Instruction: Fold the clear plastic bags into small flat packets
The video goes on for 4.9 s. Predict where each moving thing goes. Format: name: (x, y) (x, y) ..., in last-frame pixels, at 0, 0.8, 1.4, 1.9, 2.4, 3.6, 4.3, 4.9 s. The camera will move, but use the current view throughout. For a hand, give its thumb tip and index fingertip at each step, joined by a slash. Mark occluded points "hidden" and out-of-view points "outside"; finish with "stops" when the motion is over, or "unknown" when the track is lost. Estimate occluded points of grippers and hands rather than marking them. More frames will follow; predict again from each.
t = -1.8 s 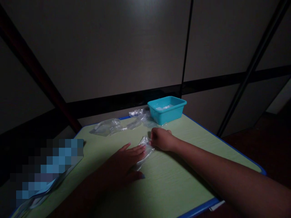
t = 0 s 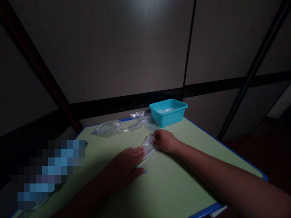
small folded clear plastic bag: (147, 149) (147, 147) (146, 147) (146, 147) (146, 147) (141, 151) (140, 149) (140, 153)
left hand: (143, 172)/(148, 155) (144, 172)/(147, 155) (143, 173)/(147, 154) (143, 180)/(148, 155) unknown
right hand: (153, 142)/(155, 141) (150, 141)/(153, 139) (151, 145)/(152, 144) (147, 150)/(146, 143) (150, 144)/(146, 137) (144, 157)/(136, 140) (150, 153)/(139, 137) (154, 157)/(136, 140)

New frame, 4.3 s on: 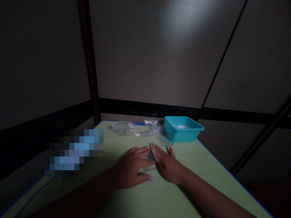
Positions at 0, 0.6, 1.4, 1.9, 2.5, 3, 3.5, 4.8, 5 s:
small folded clear plastic bag: (151, 157) (150, 161) (149, 162) (148, 163) (148, 163) (150, 162) (150, 163) (146, 163) (146, 164)
left hand: (151, 180)/(155, 164) (146, 152)/(143, 156) (144, 154)/(142, 156) (141, 155)/(141, 157) (147, 164)/(144, 160) (148, 170)/(145, 160) (146, 167)/(144, 160) (146, 170)/(142, 158) (145, 170)/(141, 158)
right hand: (158, 164)/(151, 145) (162, 170)/(148, 147) (159, 168)/(146, 149) (157, 166)/(144, 151) (155, 165)/(145, 149) (160, 173)/(149, 148) (160, 162)/(152, 148) (154, 169)/(148, 150) (156, 176)/(146, 157)

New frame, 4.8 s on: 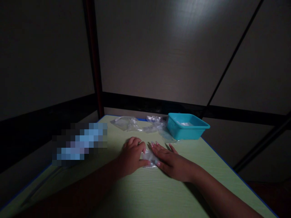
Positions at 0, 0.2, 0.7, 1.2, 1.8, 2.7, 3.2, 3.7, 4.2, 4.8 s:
right hand: (158, 164)/(151, 146) (159, 171)/(150, 152) (162, 182)/(150, 161) (156, 170)/(150, 155) (162, 188)/(150, 160) (163, 176)/(154, 148) (167, 191)/(152, 166) (154, 177)/(143, 161) (156, 173)/(146, 155) (157, 170)/(150, 150)

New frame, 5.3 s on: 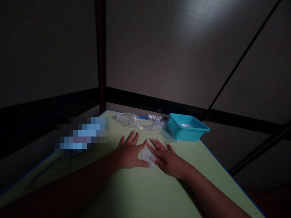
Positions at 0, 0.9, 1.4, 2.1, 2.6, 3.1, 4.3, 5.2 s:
small folded clear plastic bag: (147, 156) (150, 157) (148, 154) (148, 152) (151, 148) (156, 146) (188, 111) (184, 126)
left hand: (150, 167)/(148, 140) (148, 160)/(145, 152) (147, 162)/(144, 150) (152, 160)/(153, 143) (150, 147)/(146, 155) (153, 144)/(159, 145) unknown
right hand: (155, 160)/(149, 144) (159, 158)/(153, 144) (162, 158)/(163, 168) (158, 160)/(154, 164) (162, 150)/(158, 155) (160, 152)/(158, 147) (191, 112)/(193, 115) (187, 123)/(188, 123)

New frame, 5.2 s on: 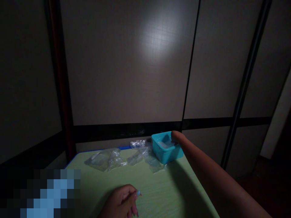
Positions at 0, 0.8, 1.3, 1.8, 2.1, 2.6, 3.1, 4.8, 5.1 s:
large crumpled clear plastic bag: (114, 159) (114, 159) (114, 159) (106, 157) (114, 163) (136, 170) (126, 194) (131, 202) (133, 193)
small flat clear plastic bag: (97, 161) (97, 161) (97, 161) (97, 161) (101, 171) (96, 182) stops
left hand: (139, 190)/(139, 199) (139, 190)/(136, 200) (132, 183)/(130, 197) (121, 181)/(126, 183) (120, 178)/(125, 178) (127, 177)/(126, 168) (130, 177)/(124, 179) (122, 174)/(121, 177) (111, 165)/(118, 165)

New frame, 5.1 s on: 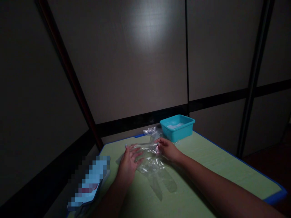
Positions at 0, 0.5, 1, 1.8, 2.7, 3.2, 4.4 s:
large crumpled clear plastic bag: (151, 163) (154, 169) (152, 163) (157, 168) (162, 175) (161, 176) (151, 177)
left hand: (130, 146)/(136, 146) (142, 151)/(143, 155) (138, 150)/(137, 158) (149, 157)/(148, 160) (151, 163)/(151, 164) (151, 162)/(152, 155) (139, 151)/(145, 150)
right hand: (156, 143)/(155, 144) (155, 148)/(155, 146) (159, 140)/(159, 138) (158, 140)/(160, 144) (154, 146)/(153, 147) (153, 162)/(146, 152) (153, 152)/(155, 160)

